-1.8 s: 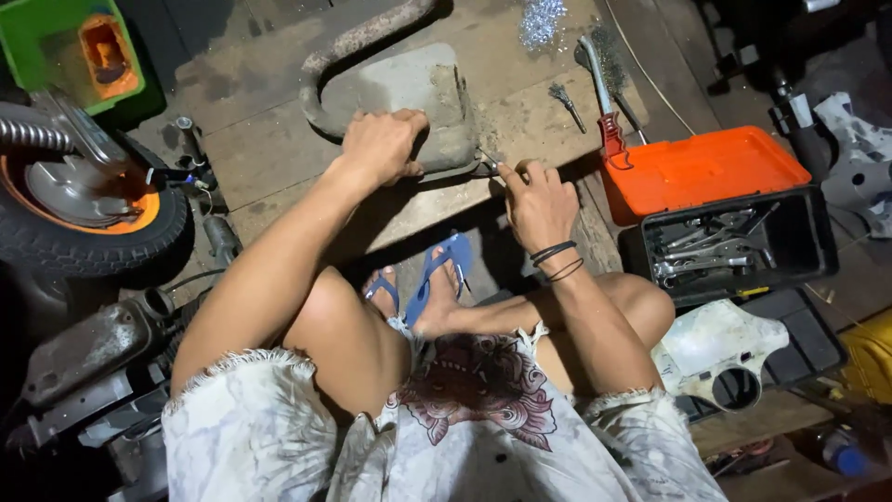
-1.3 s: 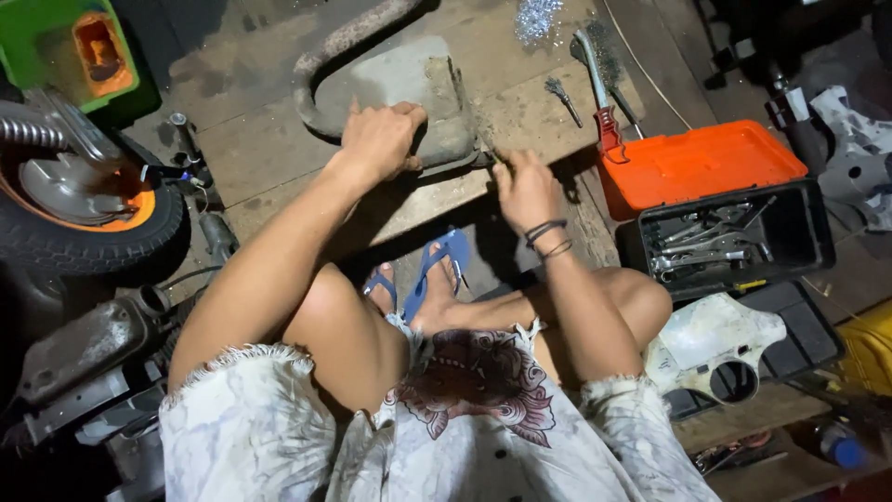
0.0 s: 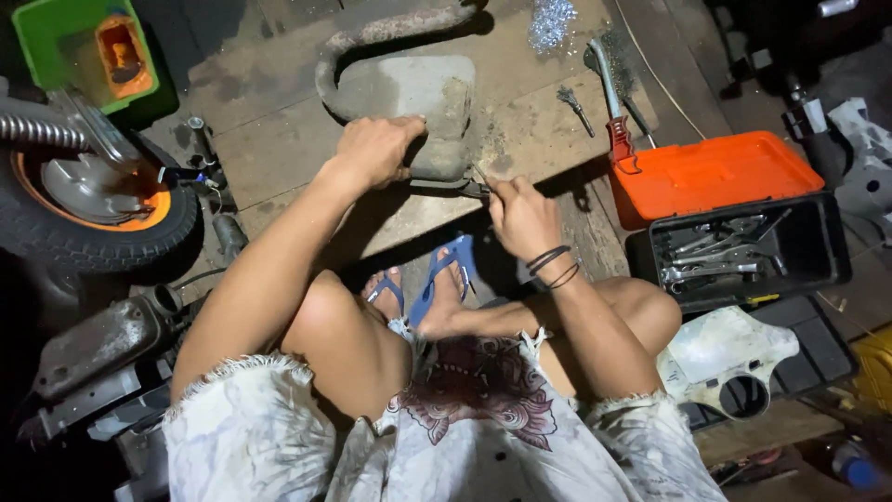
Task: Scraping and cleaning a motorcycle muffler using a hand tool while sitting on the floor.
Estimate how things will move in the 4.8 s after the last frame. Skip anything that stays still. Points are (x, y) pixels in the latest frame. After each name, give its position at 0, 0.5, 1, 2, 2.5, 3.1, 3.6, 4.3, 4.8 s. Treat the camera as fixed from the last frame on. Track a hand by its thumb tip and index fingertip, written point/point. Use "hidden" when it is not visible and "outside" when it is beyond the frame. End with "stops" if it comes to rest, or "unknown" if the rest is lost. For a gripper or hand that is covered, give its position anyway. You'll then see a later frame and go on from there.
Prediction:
gray muffler with curved rusty pipe: (407, 109) (409, 110) (407, 109) (420, 102) stops
thin metal scraper with yellow-green handle: (485, 183) (491, 120) (487, 138) (509, 177) (512, 160) (515, 146) (520, 138) (526, 128) (531, 131)
left hand: (402, 171)/(416, 134) (403, 172)/(419, 130) (405, 173)/(418, 131) (450, 166)/(436, 132) (460, 159)/(440, 131) (468, 154)/(446, 119) stops
right hand: (493, 198)/(490, 187) (494, 132)/(494, 120) (494, 156)/(499, 148) (517, 203)/(514, 183) (516, 181)/(513, 160) (520, 166)/(518, 148) (525, 163)/(522, 145) (535, 152)/(528, 135) (534, 150)/(532, 132)

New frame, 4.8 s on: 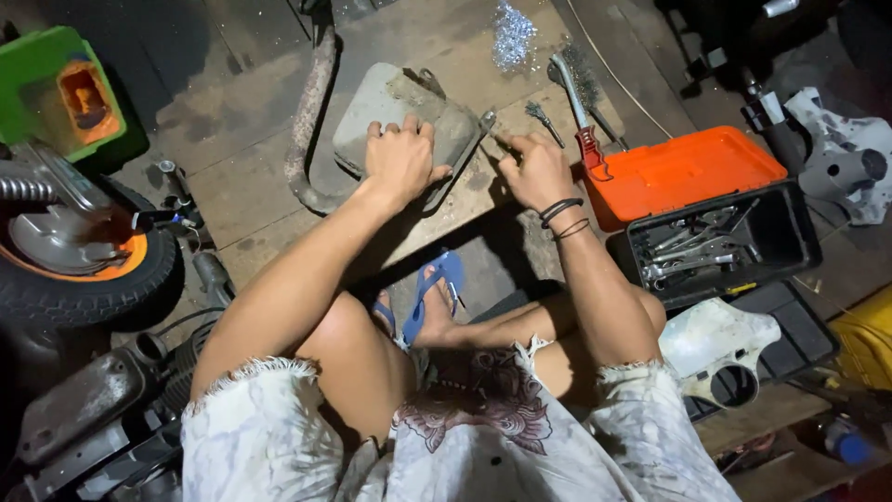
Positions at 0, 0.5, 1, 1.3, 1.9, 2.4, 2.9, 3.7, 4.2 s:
thin metal scraper with yellow-green handle: (502, 141) (499, 138) (479, 190) (491, 189) (479, 201) (479, 168) (479, 163) (476, 116) (480, 95)
left hand: (441, 169)/(419, 139) (441, 172)/(418, 141) (408, 194)/(425, 135) (420, 193)/(426, 128) (437, 182)/(431, 121) (429, 184)/(431, 120) (423, 184)/(428, 122) (418, 186)/(428, 126) (418, 172)/(430, 119)
right hand: (507, 159)/(504, 142) (502, 161)/(499, 142) (484, 212)/(483, 189) (491, 207)/(495, 182) (481, 219)/(479, 195) (479, 185)/(479, 170) (482, 181)/(480, 162) (478, 131)/(479, 117) (491, 106)/(484, 90)

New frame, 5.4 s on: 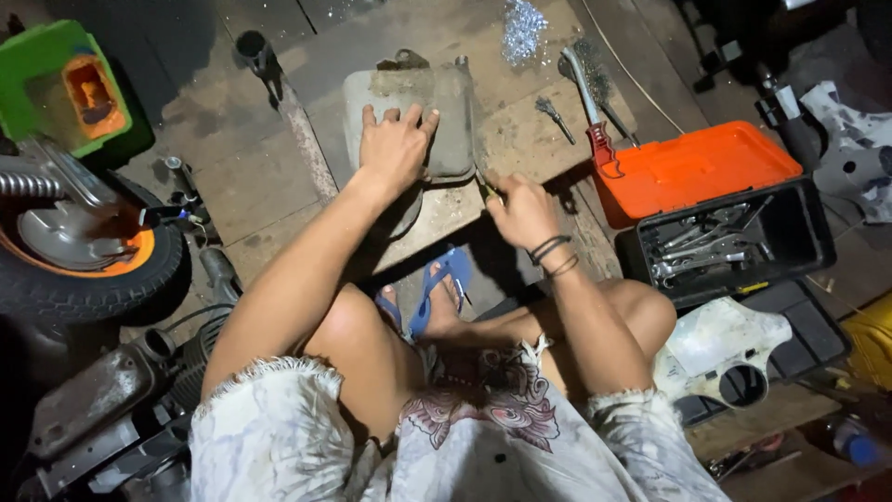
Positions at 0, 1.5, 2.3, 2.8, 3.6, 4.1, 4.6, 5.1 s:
thin metal scraper with yellow-green handle: (485, 185) (485, 168) (516, 108) (524, 123) (500, 93) (504, 157) (490, 161) (471, 163)
left hand: (421, 175)/(431, 115) (418, 157)/(428, 108) (413, 140)/(423, 109) (350, 123)/(329, 132) (329, 201)/(332, 167) (359, 219)/(363, 189) (368, 227)/(376, 212) (365, 223)/(368, 216)
right hand: (489, 201)/(490, 184) (490, 187)/(491, 165) (522, 129)/(524, 105) (527, 132)/(533, 111) (524, 111)/(528, 92) (511, 158)/(528, 150) (500, 158)/(524, 158) (477, 164)/(502, 165)

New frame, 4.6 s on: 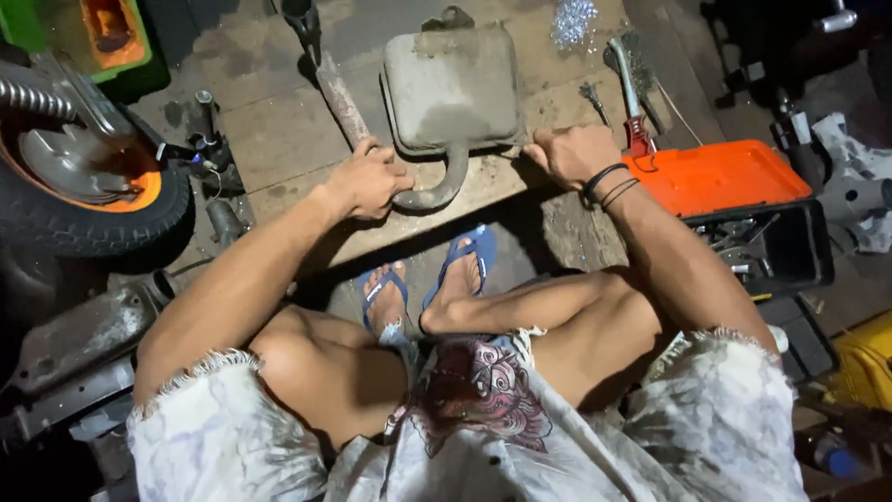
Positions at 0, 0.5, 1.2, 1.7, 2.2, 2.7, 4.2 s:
thin metal scraper with yellow-green handle: (521, 151) (503, 150) (520, 145) (521, 151) (508, 146) (494, 152) (496, 144)
right hand: (533, 149)/(554, 153) (510, 151)/(533, 156) (529, 144)/(552, 152) (532, 150)/(555, 158) (520, 148)/(545, 157) (507, 153)/(526, 172) (509, 155)/(522, 147)

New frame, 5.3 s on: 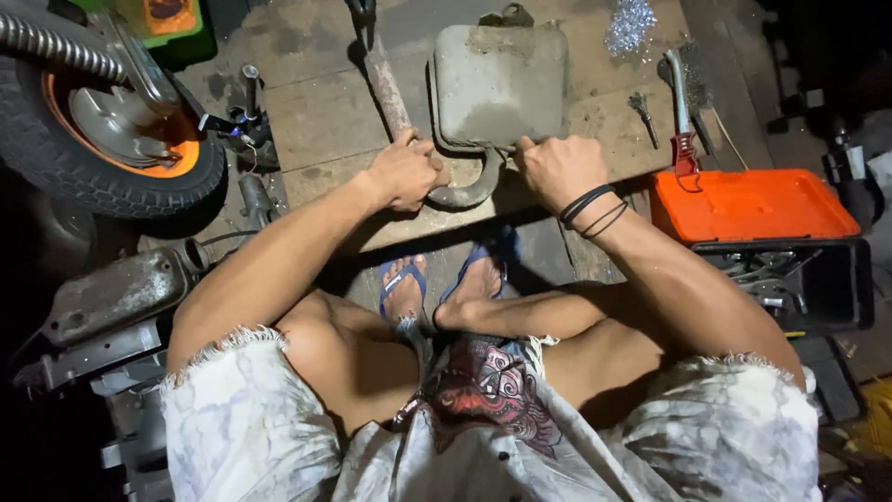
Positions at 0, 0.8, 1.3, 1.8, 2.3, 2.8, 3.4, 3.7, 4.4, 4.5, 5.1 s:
thin metal scraper with yellow-green handle: (513, 151) (501, 150) (501, 151) (520, 147) (511, 150) (498, 151) (492, 150) (505, 142) (510, 144) (508, 143) (532, 148)
right hand: (527, 145)/(546, 170) (528, 153)/(521, 148) (518, 143)/(527, 155) (541, 148)/(538, 144) (533, 146)/(533, 149) (509, 159)/(527, 152) (502, 157)/(521, 148) (511, 150)/(528, 140) (520, 154)/(533, 140) (519, 152)/(532, 140) (541, 157)/(555, 143)

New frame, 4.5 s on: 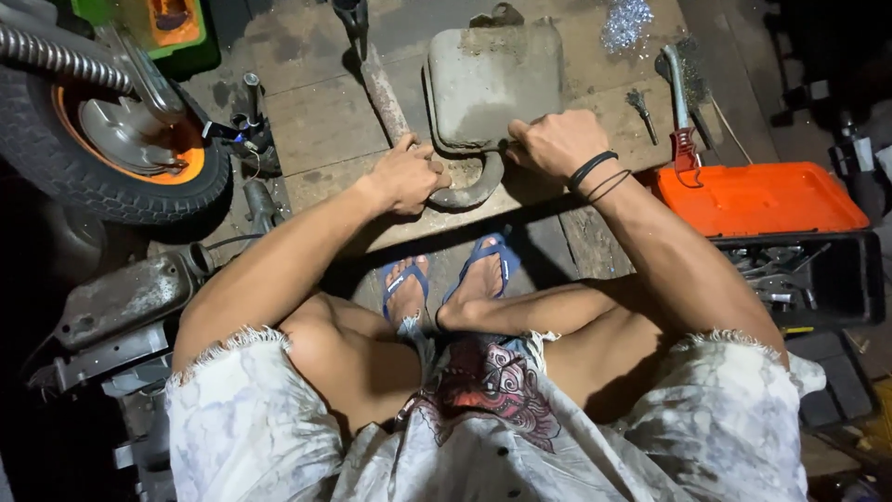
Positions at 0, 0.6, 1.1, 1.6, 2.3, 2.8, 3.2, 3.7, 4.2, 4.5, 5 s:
thin metal scraper with yellow-green handle: (506, 142) (530, 147) (520, 147) (521, 146) (517, 144) (516, 147) (502, 148) (518, 146) stops
right hand: (517, 151)/(529, 139) (539, 156)/(552, 141) (526, 147)/(540, 141) (536, 150)/(544, 141) (531, 151)/(540, 140) (529, 155)/(537, 143) (512, 147)/(526, 146) (528, 150)/(543, 146) (521, 155)/(529, 142) (532, 148)/(545, 141) (530, 154)/(541, 146)

